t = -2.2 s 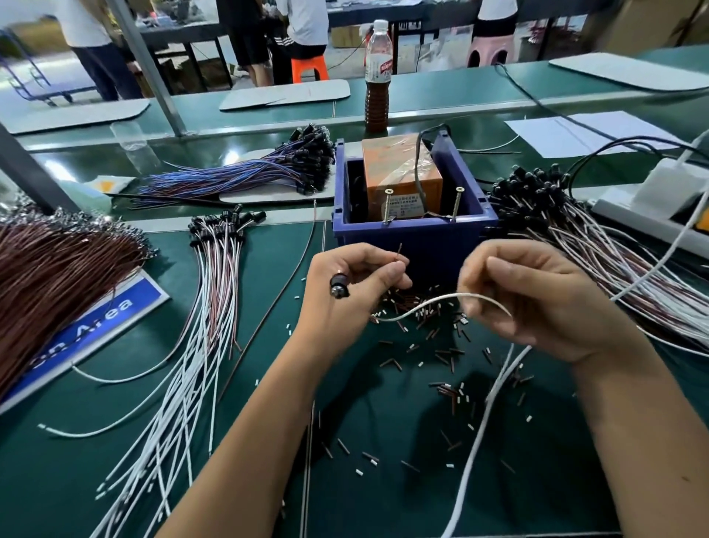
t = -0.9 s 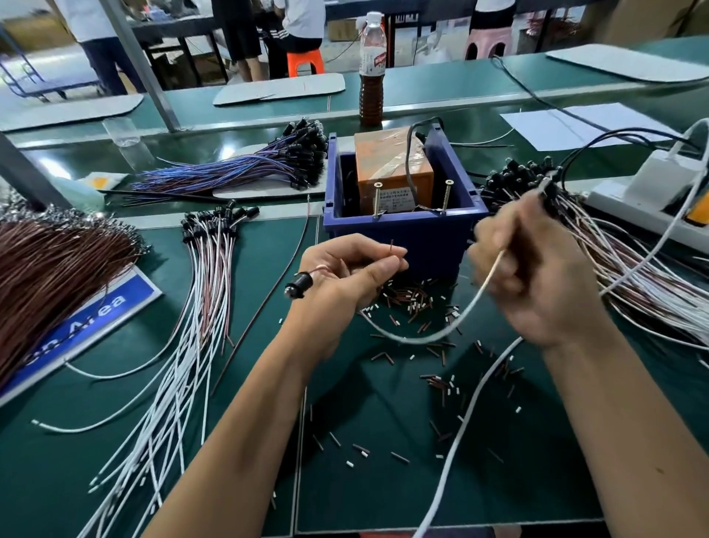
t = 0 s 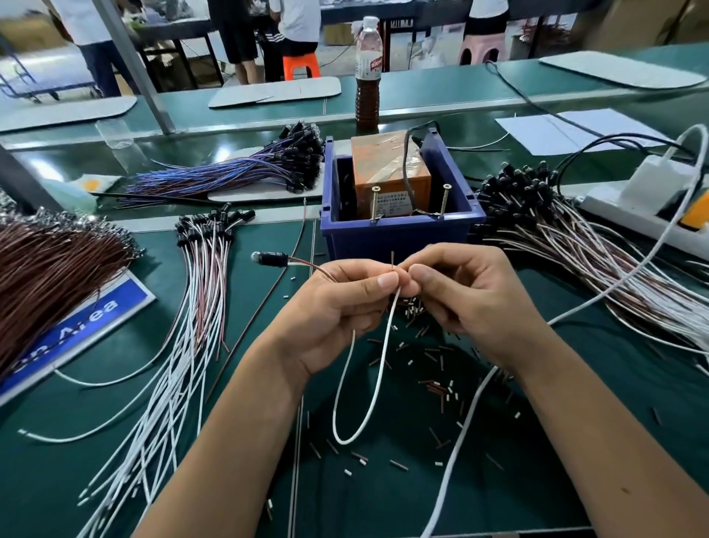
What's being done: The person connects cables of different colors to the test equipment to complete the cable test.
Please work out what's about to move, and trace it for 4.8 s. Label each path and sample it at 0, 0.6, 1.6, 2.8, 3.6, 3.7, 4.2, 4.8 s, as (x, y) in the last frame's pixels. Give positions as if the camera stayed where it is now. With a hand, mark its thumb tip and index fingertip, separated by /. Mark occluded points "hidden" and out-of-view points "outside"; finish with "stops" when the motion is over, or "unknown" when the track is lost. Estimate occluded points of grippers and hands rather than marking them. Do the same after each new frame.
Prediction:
white and brown cable with black bulb socket: (343, 441) (346, 439) (384, 343) (474, 350) (694, 201) outside (649, 248) hidden
left hand: (394, 281)/(407, 282) (396, 293)/(412, 292) (361, 228)/(354, 239) (480, 200)/(483, 214) outside outside (587, 238)/(587, 247) (661, 234)/(615, 238)
right hand: (415, 270)/(400, 276) (420, 262)/(417, 276) (466, 240)/(459, 220) (531, 225)/(529, 210) outside outside outside (585, 269)/(586, 229)

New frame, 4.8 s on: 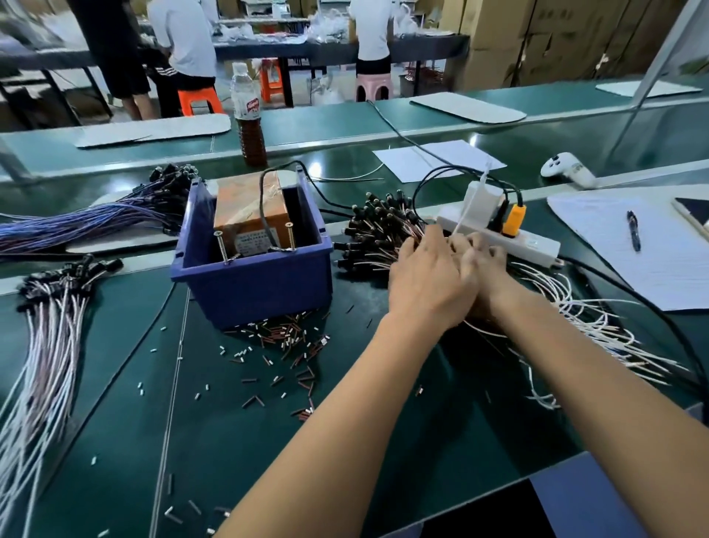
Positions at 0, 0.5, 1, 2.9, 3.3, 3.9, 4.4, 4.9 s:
white and brown cable with black bulb socket: hidden hidden hidden (89, 232) (162, 316) (268, 319) (265, 333) (260, 334)
left hand: (471, 247)/(448, 252) (423, 270)/(420, 281) (129, 343)/(135, 344) (2, 184)/(31, 187) (89, 241)/(99, 273) (262, 313)/(261, 310) (264, 320)/(261, 320) (263, 317)/(257, 320)
right hand: (439, 279)/(437, 244) (457, 208)/(436, 195) (145, 363)/(127, 336) (181, 216)/(192, 233) (259, 291)/(262, 293) (263, 298)/(264, 304) (268, 300)/(271, 306) (270, 293)/(274, 301)

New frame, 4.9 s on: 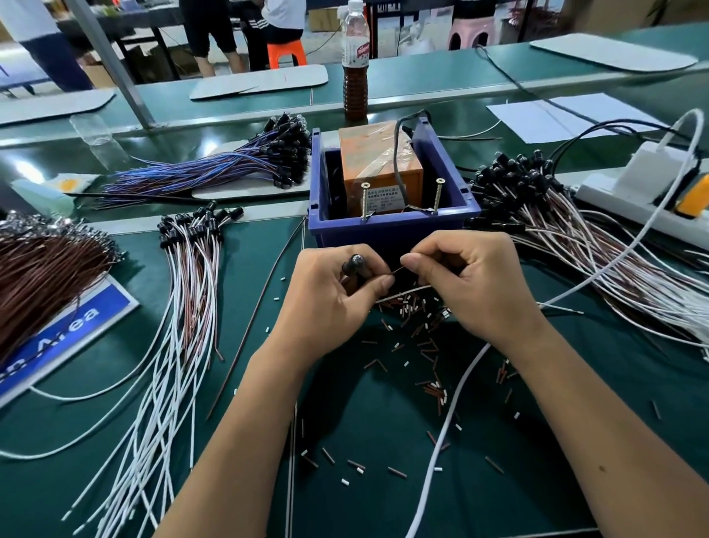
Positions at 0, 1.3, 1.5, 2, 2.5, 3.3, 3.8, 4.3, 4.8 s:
white and brown cable with black bulb socket: (388, 297) (382, 318) (392, 353) (402, 412) (383, 454) (409, 390) (413, 352) (404, 308) (405, 313)
left hand: (390, 280)/(385, 282) (389, 266)/(393, 270) (394, 272)/(392, 277) (388, 281)/(388, 295) (398, 314)/(395, 324) (395, 266)/(399, 276) (372, 259)/(371, 265) (349, 212)/(349, 221) (354, 222)/(358, 217)
right hand: (404, 255)/(406, 264) (449, 263)/(427, 302) (406, 307)/(408, 346) (405, 288)/(396, 318) (406, 264)/(402, 281) (383, 302)/(393, 285) (421, 256)/(421, 232) (510, 198)/(464, 222) (481, 218)/(463, 216)

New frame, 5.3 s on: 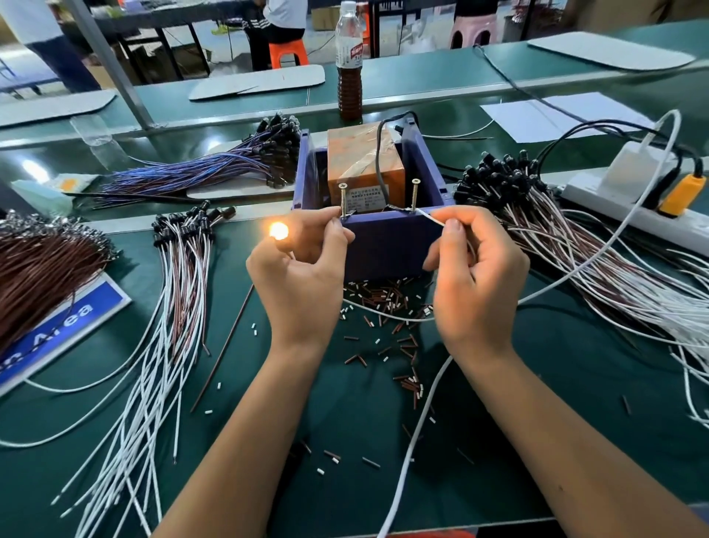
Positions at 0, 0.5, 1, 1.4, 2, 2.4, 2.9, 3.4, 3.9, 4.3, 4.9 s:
white and brown cable with black bulb socket: (382, 314) (384, 318) (562, 293) (701, 181) (632, 216) hidden hidden hidden hidden hidden hidden
white and brown cable with black bulb socket: hidden hidden hidden hidden hidden hidden hidden hidden hidden (144, 116) (278, 228)
left hand: (331, 223)/(337, 216) (329, 224)/(337, 218) (551, 155)/(591, 177) outside (608, 211)/(625, 204) (587, 262)/(565, 233) (407, 334)/(398, 329) (225, 261)/(228, 261) (200, 251)/(186, 246) (151, 120)/(154, 119) (269, 158)/(253, 173)
right hand: (459, 224)/(434, 223) (449, 229)/(428, 224) outside/(679, 185) outside/(685, 245) (638, 215)/(625, 237) (647, 231)/(620, 217) (377, 250)/(363, 248) (250, 273)/(244, 274) (245, 307)/(236, 310) (205, 226)/(199, 213) (362, 208)/(355, 206)

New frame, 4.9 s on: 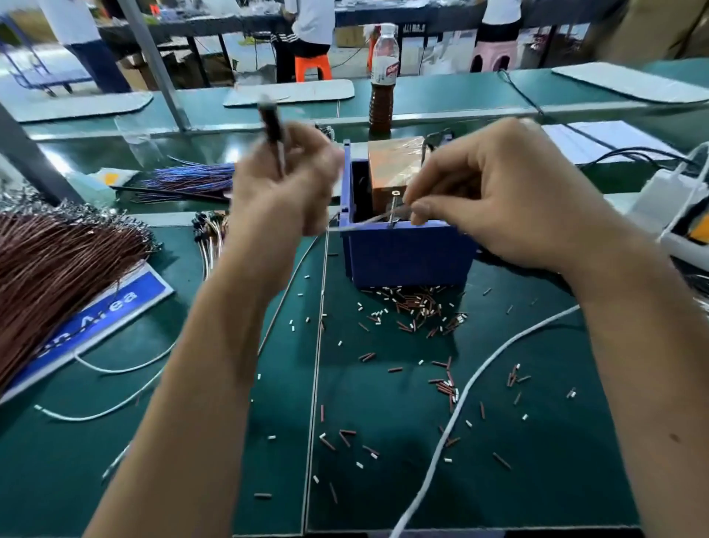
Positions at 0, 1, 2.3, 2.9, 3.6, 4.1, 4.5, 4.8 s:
white and brown cable with black bulb socket: (338, 228) (421, 286) (407, 316) (407, 374) (423, 362) (434, 352) (420, 302) (421, 303)
left hand: (337, 163)/(324, 175) (414, 287)/(406, 308) (402, 257)/(424, 273) (403, 268)/(417, 296) (404, 251)/(417, 272) (411, 250)/(428, 261) (380, 228)/(397, 227) (373, 221)/(373, 236)
right hand: (417, 214)/(411, 212) (436, 279)/(433, 275) (409, 314)/(407, 349) (445, 260)/(426, 263) (432, 263)/(410, 301) (413, 292)/(391, 281) (491, 231)/(471, 242) (498, 233)/(481, 215)

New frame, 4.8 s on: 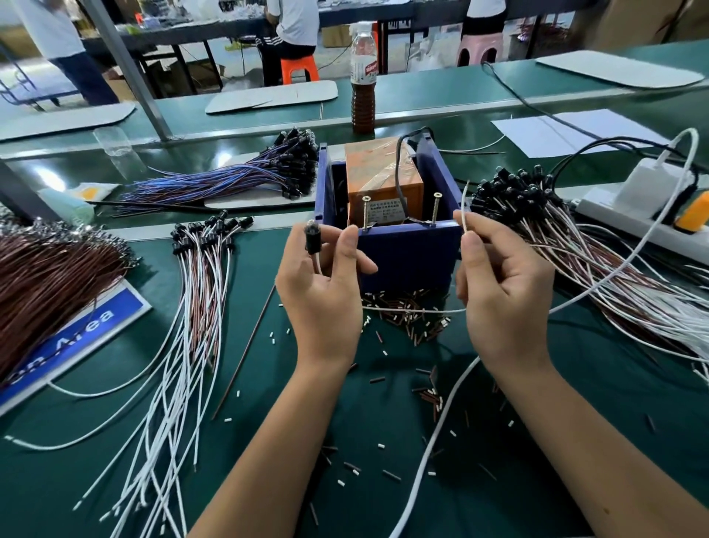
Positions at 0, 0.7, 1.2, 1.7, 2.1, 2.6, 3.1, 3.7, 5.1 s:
white and brown cable with black bulb socket: (399, 311) (402, 321) (399, 326) (398, 327) (399, 326) (399, 325) (399, 321) (548, 280) hidden
left hand: (345, 228)/(345, 244) (352, 239)/(361, 235) (353, 240)/(358, 235) (352, 241)/(359, 235) (349, 239)/(360, 233) (353, 241)/(360, 230) (349, 239)/(361, 231) (498, 144)/(542, 166) (602, 221)/(595, 219)
right hand: (475, 234)/(457, 217) (464, 250)/(456, 222) (480, 243)/(456, 234) (485, 241)/(460, 237) (476, 245)/(452, 242) (455, 243)/(440, 228) (467, 237)/(450, 219) (696, 184)/(671, 160) (596, 257)/(588, 244)

